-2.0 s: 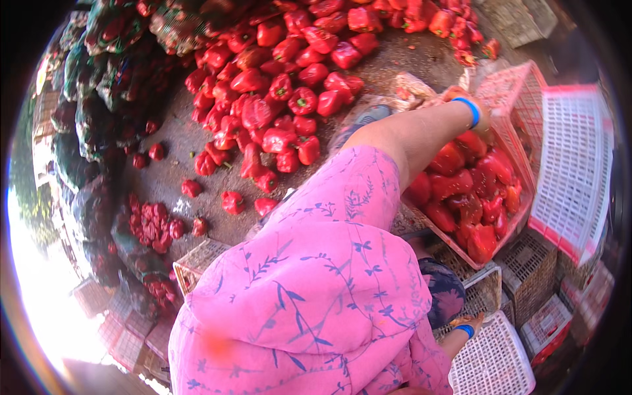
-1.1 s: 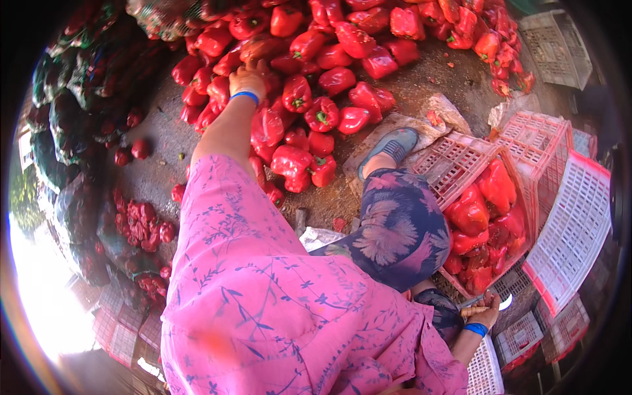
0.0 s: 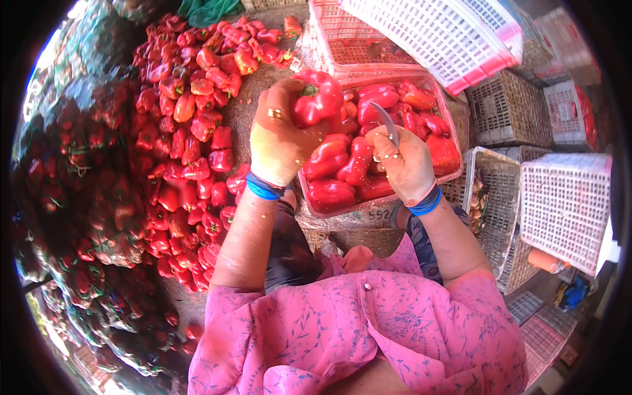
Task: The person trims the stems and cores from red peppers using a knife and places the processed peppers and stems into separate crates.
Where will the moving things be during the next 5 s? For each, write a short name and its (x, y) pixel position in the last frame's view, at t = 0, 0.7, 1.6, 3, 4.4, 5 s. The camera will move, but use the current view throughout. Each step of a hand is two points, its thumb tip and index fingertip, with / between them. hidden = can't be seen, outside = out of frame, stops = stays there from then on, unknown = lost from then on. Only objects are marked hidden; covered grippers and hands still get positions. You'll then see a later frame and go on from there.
curved knife with wooden handle: (391, 133) (386, 131) (406, 122) (471, 136) (424, 119) hidden
red bell pepper: (316, 97) (364, 116) (385, 119) (412, 163) (392, 120) (397, 135)
pepper stem with core: hidden hidden hidden hidden (414, 159) (403, 130)
left hand: (327, 121)/(301, 85) (372, 125)/(368, 96) (373, 99)/(387, 98) (410, 176)/(410, 148) (414, 144)/(418, 153) (394, 109)/(397, 125)
right hand: (377, 139)/(374, 142) (377, 134)/(380, 138) (379, 139)/(406, 93) (486, 105)/(473, 109) (406, 121)/(394, 120) (397, 141)/(405, 109)

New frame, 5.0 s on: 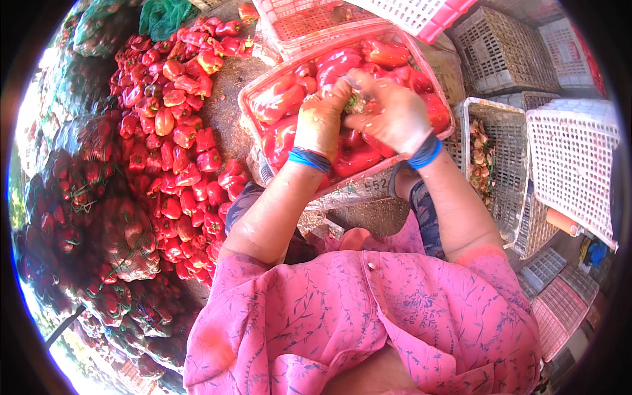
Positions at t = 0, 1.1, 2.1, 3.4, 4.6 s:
curved knife with wooden handle: hidden hidden (329, 91) (322, 59) (321, 58)
red bell pepper: (357, 107) (393, 69) (311, 67) hidden hidden
left hand: (341, 79)/(353, 96) (344, 73)/(342, 72) (300, 80)/(288, 64) (233, 181)/(221, 176) (232, 180)/(227, 178)
right hand: (351, 116)/(352, 76) (432, 96)/(438, 73) (314, 71)/(315, 82) (313, 65)/(317, 51) (311, 67)/(314, 55)

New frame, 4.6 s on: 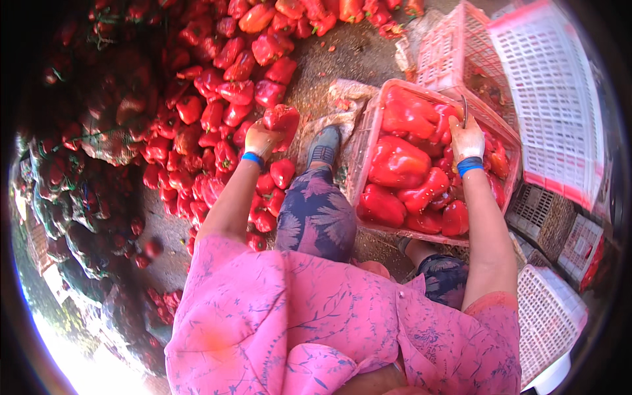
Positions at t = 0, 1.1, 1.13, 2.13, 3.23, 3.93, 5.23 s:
curved knife with wooden handle: (464, 118) hidden hidden (496, 229) hidden (504, 155) (483, 193)
red bell pepper: (280, 123) (472, 202) (474, 199) (508, 196) (503, 157) hidden hidden
red bell pepper: (282, 173) hidden hidden hidden hidden hidden (297, 152)
left hand: (283, 133)/(276, 126) (463, 210)/(477, 198) (465, 208)/(480, 195) (508, 191)/(507, 193) (499, 170)/(494, 146) (498, 167)/(494, 154) (302, 167)/(290, 149)
right hand: (452, 117)/(459, 109) (524, 198)/(519, 195) (529, 201)/(524, 198) (503, 205)/(497, 204) (504, 170)/(510, 167) (501, 159)/(502, 160) (493, 175)/(482, 167)

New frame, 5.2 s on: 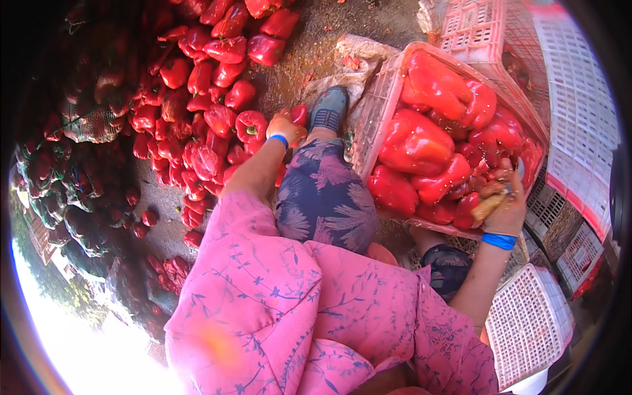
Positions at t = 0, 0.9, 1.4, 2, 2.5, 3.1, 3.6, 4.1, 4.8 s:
curved knife with wooden handle: (504, 193) (527, 201) (531, 199) (531, 191) (506, 184) (527, 216) (529, 233) (535, 236) (488, 189)
red bell pepper: (297, 116) (522, 183) (531, 183) (536, 173) (517, 143) (531, 185) (522, 195) (519, 189) (480, 192)
pepper stem with core: hidden hidden hidden hidden (512, 163) (504, 197) (495, 224) (502, 199) (480, 199)
left hand: (303, 130)/(290, 110) (505, 211)/(535, 162) (513, 206)/(547, 160) (523, 203)/(548, 141) (533, 115)/(523, 110) (535, 186)/(535, 175) (516, 186)/(511, 192) (527, 158)/(523, 165) (513, 177)/(510, 182)
right hand: (518, 175)/(507, 162) (527, 207)/(510, 202) (530, 204)/(513, 200) (525, 190)/(507, 191) (501, 189)/(494, 197) (522, 205)/(519, 193) (527, 224)/(514, 222) (535, 213)/(550, 207) (472, 202)/(490, 192)

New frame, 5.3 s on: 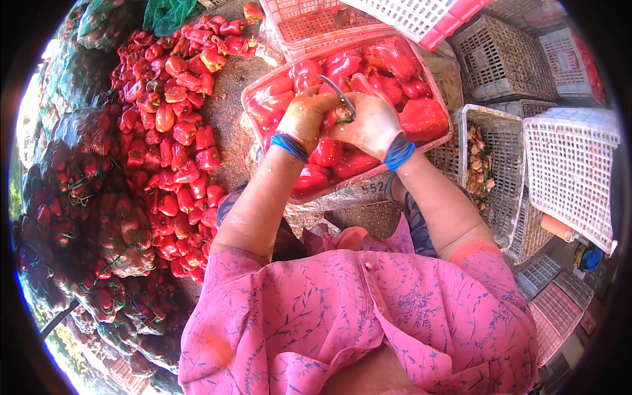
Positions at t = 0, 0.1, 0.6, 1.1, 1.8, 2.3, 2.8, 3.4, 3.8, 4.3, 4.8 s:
curved knife with wooden handle: (348, 105) (350, 98) (366, 97) (426, 92) (468, 121) (399, 69) (413, 68) (422, 66) (301, 111) (355, 120) (369, 121)
red bell pepper: (329, 111) (335, 101) (332, 103) (353, 79) (395, 91) hidden hidden hidden hidden hidden hidden
red bell pepper with green stem: hidden hidden hidden hidden hidden hidden (233, 204) (226, 185) (238, 101) (264, 70) (340, 83)
pepper stem with core: (342, 116) (346, 104) (350, 99) (401, 83) hidden hidden hidden hidden hidden hidden hidden
left hand: (342, 102)/(339, 89) (346, 105)/(332, 91) (335, 97)/(336, 85) (346, 92)/(351, 77) (395, 105)/(382, 96) (345, 81)/(349, 83) (240, 208)/(221, 203) (232, 186)/(223, 185) (248, 120)/(227, 96) (279, 90)/(248, 67) (349, 101)/(326, 53)
right hand: (335, 128)/(345, 114) (334, 121)/(348, 106) (338, 116)/(341, 98) (412, 101)/(402, 94) (454, 117)/(454, 115) (394, 81)/(399, 66) (405, 77)/(411, 64) (412, 68)/(414, 59) (292, 118)/(297, 121) (344, 112)/(350, 114) (363, 79)/(346, 93)

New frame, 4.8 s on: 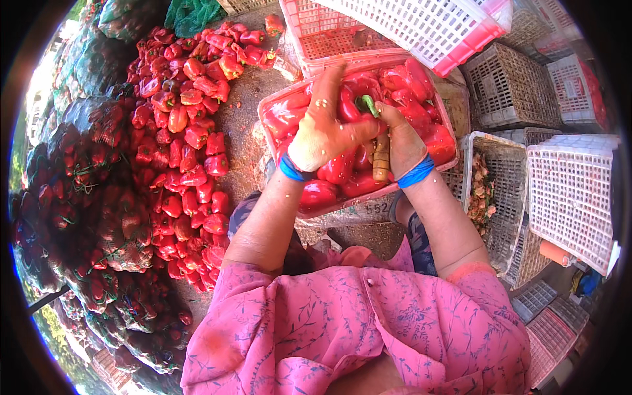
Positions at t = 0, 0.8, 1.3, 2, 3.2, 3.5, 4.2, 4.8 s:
curved knife with wooden handle: (381, 143) (426, 101) (390, 113) (389, 118) (429, 138) (365, 124) (375, 126) (379, 127)
red bell pepper with green stem: (357, 105) (362, 109) (366, 129) (353, 133) (373, 143) (353, 163) hidden hidden
left hand: (365, 123)/(347, 74) (355, 109)/(351, 85) (369, 108)/(366, 91) (345, 110)/(353, 108) (365, 170)/(371, 137) (372, 194)/(363, 168) (214, 218)/(214, 228) (221, 216)/(222, 222)
right hand: (380, 102)/(362, 114) (394, 99)/(404, 84) (373, 115)/(367, 124) (373, 117)/(371, 119) (415, 134)/(414, 138) (356, 125)/(366, 131) (365, 130)/(377, 130) (373, 134)/(384, 135)

